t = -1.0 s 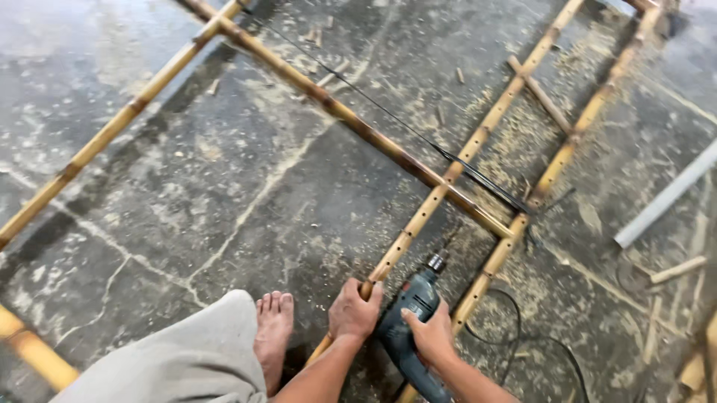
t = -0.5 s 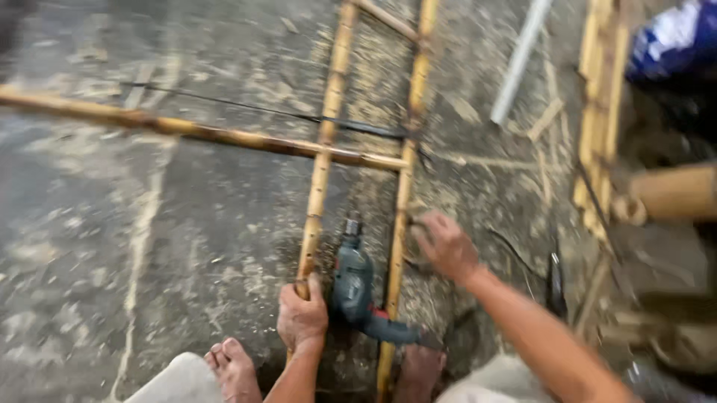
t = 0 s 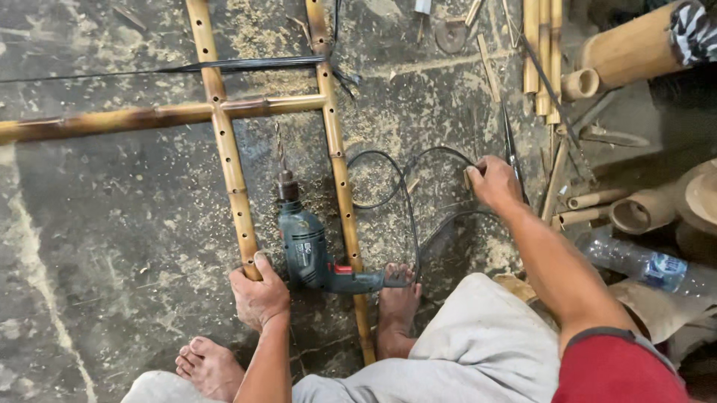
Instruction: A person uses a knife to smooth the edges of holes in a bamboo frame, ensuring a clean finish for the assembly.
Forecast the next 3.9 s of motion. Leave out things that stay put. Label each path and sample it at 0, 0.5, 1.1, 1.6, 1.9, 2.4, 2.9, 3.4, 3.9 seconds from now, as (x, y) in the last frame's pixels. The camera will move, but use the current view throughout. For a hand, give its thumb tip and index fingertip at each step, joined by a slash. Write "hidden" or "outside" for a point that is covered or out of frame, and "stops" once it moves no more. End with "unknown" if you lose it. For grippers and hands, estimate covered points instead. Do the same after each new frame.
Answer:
dark-handled knife: (512, 157) (511, 150) (506, 142) (500, 141) (572, 269) hidden outside hidden hidden
left hand: (258, 262)/(251, 279) (257, 258)/(247, 277) (260, 263)/(252, 280) (260, 270)/(256, 286) (206, 339)/(206, 333) outside unknown
right hand: (471, 174)/(480, 178) (510, 188)/(534, 176) (507, 183)/(516, 180) (485, 185)/(507, 174) (551, 308)/(568, 288) unknown

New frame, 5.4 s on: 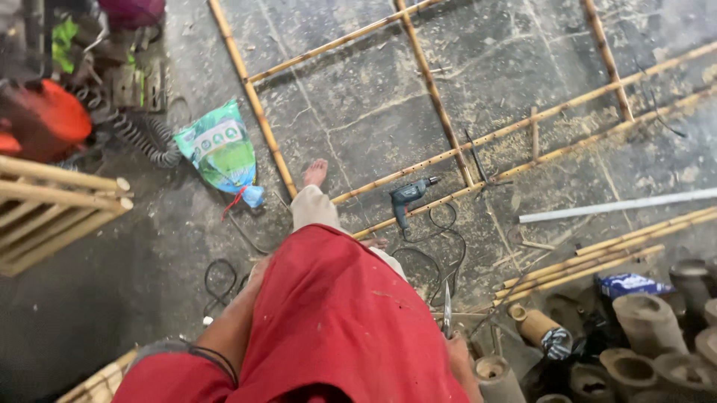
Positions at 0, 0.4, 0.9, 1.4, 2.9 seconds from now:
dark-handled knife: (447, 311) (435, 302) (367, 270) (347, 279) (312, 316)
left hand: (285, 261)/(287, 261) (268, 242)/(270, 239) (278, 135)/(275, 133) (312, 139)/(309, 136) (299, 174)/(301, 172)
right hand: (434, 332)/(443, 338) (420, 317)/(424, 328) (347, 275)/(355, 294) (325, 287)/(326, 305) (283, 296)/(277, 303)

